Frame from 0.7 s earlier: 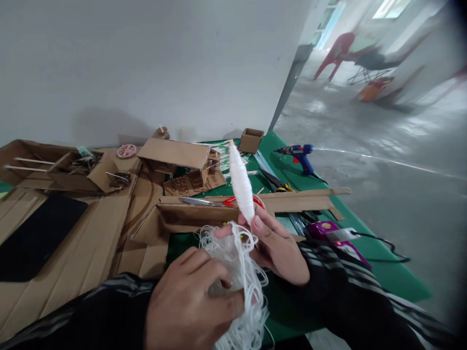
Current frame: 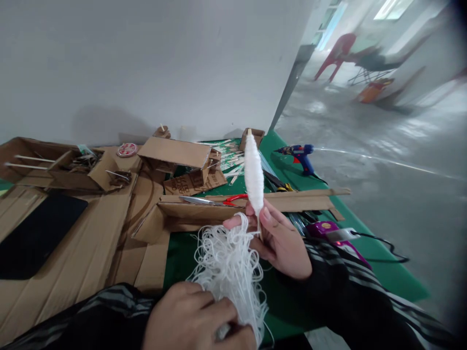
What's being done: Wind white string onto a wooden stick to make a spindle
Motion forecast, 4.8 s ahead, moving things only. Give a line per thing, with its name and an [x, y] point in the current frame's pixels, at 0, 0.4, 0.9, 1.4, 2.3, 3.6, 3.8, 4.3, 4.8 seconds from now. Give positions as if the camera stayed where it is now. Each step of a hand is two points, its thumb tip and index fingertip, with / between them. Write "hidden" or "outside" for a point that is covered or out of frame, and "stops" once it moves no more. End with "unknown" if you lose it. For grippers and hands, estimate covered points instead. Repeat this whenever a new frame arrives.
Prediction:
wooden stick wound with white string (spindle): [254, 176] [258, 172] [253, 177] [250, 179] [241, 186] [247, 239] [244, 256] [212, 258] [195, 246]
tangled bundle of white string: [230, 272] [229, 288] [230, 293] [228, 291] [228, 299] [224, 302] [228, 309] [222, 309] [216, 295]
left hand: [235, 316]/[236, 335] [206, 249]/[214, 250] [223, 263]/[230, 260] [210, 251]/[208, 257] [225, 259]/[223, 274] [228, 274]/[222, 219] [233, 286]/[232, 243] [218, 269]/[224, 249] [211, 245]/[211, 238]
right hand: [259, 206]/[249, 216] [261, 206]/[252, 216] [259, 209]/[248, 220] [256, 209]/[247, 220] [255, 220]/[248, 228] [284, 250]/[275, 250] [281, 261]/[267, 259] [229, 275]/[230, 275] [271, 216]/[265, 224]

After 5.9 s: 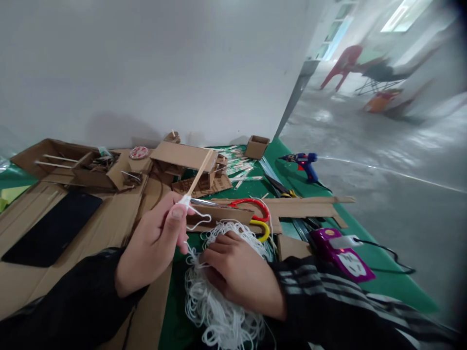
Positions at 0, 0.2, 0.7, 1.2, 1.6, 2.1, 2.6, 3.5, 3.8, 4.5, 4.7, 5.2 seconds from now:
wooden stick wound with white string (spindle): [181, 206] [169, 201] [205, 228] [193, 221] [194, 211] [188, 225] [188, 218] [192, 219] [193, 221] [203, 220] [207, 219] [210, 219]
tangled bundle of white string: [219, 301] [232, 296] [239, 293] stops
left hand: [180, 204]/[190, 215] [170, 201]/[179, 212] [215, 231]/[203, 249] [200, 209]/[224, 235] [224, 242]/[220, 273] [217, 234]/[225, 247] [217, 234]/[220, 223] [216, 229]/[218, 219] [215, 227]/[217, 219] [212, 222]/[211, 214] [211, 222]/[212, 212] [209, 223]/[207, 210]
right hand: [207, 270]/[206, 266] [224, 264]/[228, 268] [241, 225]/[229, 210] [247, 219]/[239, 215] [242, 220]/[234, 219] [236, 235]/[238, 234] [235, 234]/[234, 233] [236, 229]/[238, 238] [236, 229]/[237, 231] [244, 224]/[244, 224] [248, 222]/[246, 230] [249, 225]/[248, 226]

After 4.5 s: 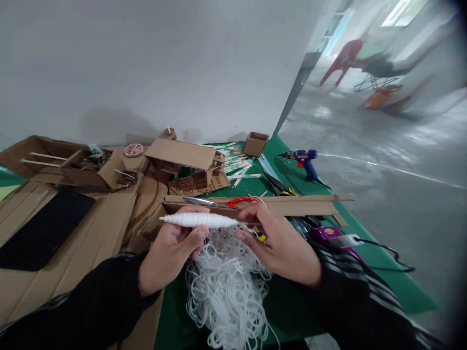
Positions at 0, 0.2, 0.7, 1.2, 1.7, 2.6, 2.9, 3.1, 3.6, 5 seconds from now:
wooden stick wound with white string (spindle): [199, 221] [203, 220] [207, 220] [210, 220] [212, 218] [205, 225] [204, 227] [203, 224] [199, 229] [187, 235]
left hand: [208, 224]/[208, 214] [208, 224]/[209, 213] [205, 224]/[204, 210] [202, 221]/[203, 208] [199, 221]/[202, 208] [203, 233]/[206, 206] [206, 234]/[210, 211] [206, 231]/[210, 209] [214, 239]/[215, 219] [220, 246]/[218, 234]
right hand: [242, 225]/[242, 225] [247, 223]/[244, 231] [247, 226]/[246, 226] [253, 225]/[251, 227] [259, 221]/[252, 225] [254, 227]/[248, 227] [256, 225]/[251, 232] [252, 228]/[249, 228] [249, 233]/[244, 234] [242, 239]/[239, 248]

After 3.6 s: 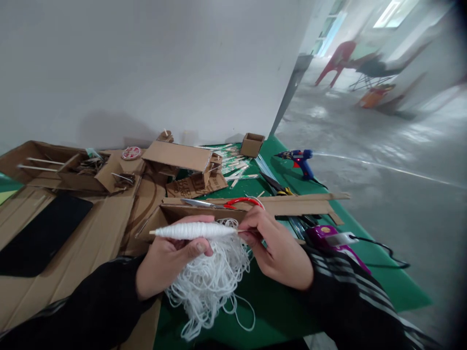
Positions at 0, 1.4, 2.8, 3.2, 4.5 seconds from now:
wooden stick wound with white string (spindle): [195, 230] [183, 237] hidden hidden hidden
tangled bundle of white string: [208, 280] [208, 280] hidden [268, 75] [221, 153]
folded L-shaped cardboard piece: [179, 212] [179, 212] [194, 221] [193, 222] [185, 232]
left hand: [210, 240]/[211, 220] [216, 247]/[214, 235] [166, 214]/[175, 205] [161, 215]/[178, 210] [164, 282]/[185, 223]
right hand: [245, 233]/[240, 234] [237, 239]/[235, 249] unknown

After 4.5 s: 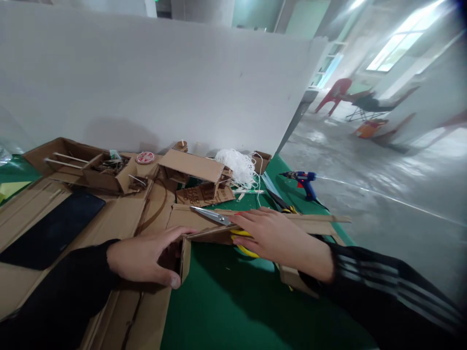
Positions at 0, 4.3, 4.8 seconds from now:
right hand: [236, 235]/[231, 223] [223, 206]/[217, 186] [223, 206]/[218, 186]

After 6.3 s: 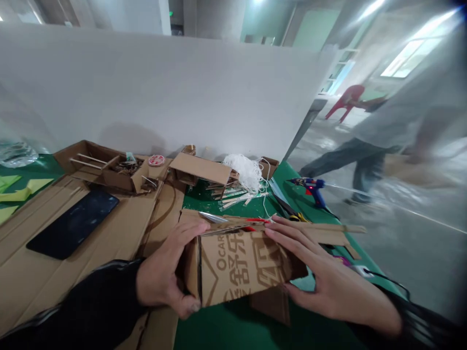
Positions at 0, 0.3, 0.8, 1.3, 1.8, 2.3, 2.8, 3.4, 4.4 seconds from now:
folded L-shaped cardboard piece: [191, 261] [187, 264] [188, 264] [188, 263] [187, 266] [213, 234] [213, 234] [214, 295] [215, 311]
cardboard piece with printed characters: [244, 263] [235, 266] [236, 264] [236, 265] [235, 266] [232, 270] [230, 270] [241, 295] [246, 307]
left hand: [200, 313]/[204, 228] [196, 336]/[198, 232] [196, 333]/[197, 232] [200, 330]/[198, 232] [201, 330]/[201, 240] [205, 329]/[208, 254] [210, 322]/[213, 262] [235, 325]/[237, 257] [232, 340]/[244, 250]
right hand: [283, 277]/[265, 230] [276, 277]/[254, 232] [278, 274]/[255, 232] [279, 274]/[255, 232] [277, 273]/[253, 232] [274, 269]/[250, 234] [263, 259]/[247, 232] [240, 282]/[229, 236] [233, 285]/[242, 243]

